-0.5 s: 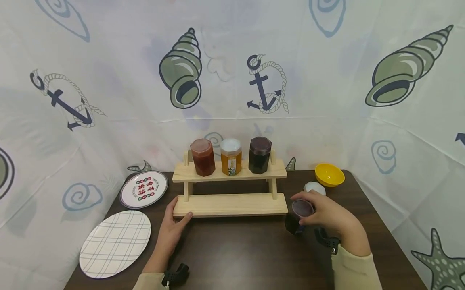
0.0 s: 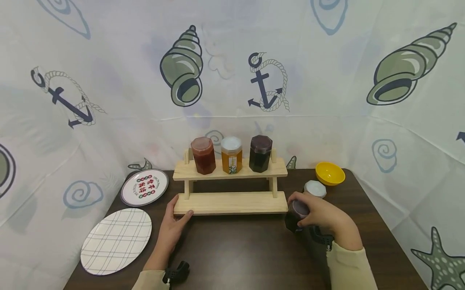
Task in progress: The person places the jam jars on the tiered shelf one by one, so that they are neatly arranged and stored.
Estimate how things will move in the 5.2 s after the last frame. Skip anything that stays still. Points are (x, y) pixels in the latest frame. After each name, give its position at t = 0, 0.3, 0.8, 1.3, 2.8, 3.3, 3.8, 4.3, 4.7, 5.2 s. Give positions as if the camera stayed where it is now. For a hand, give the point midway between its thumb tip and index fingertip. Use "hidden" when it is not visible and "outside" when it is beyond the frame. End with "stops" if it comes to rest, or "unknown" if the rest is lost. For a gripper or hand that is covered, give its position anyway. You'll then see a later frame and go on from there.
dark jam jar with purple lid: (297, 215) (298, 214) (301, 198) (284, 197) (242, 195) (238, 195) (234, 193) stops
right hand: (287, 214) (288, 209) (292, 196) (270, 195) (234, 193) (230, 193) (229, 192) (229, 191) (229, 191) (236, 184)

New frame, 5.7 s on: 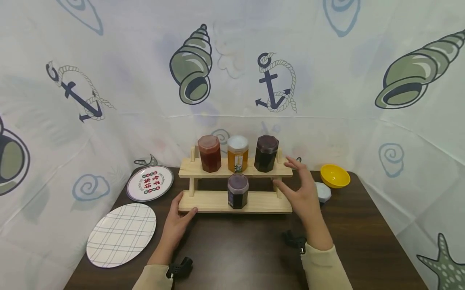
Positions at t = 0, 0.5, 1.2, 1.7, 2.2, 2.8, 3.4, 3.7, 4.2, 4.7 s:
dark jam jar with white lid: (322, 196) (322, 196) (317, 198) (313, 194) (312, 191) (313, 191) (313, 192) (312, 191) (312, 187) (306, 188)
right hand: (275, 170) (312, 174) (310, 192) (306, 188) (306, 186) (306, 185) (305, 185) (305, 182) (306, 180) (298, 183)

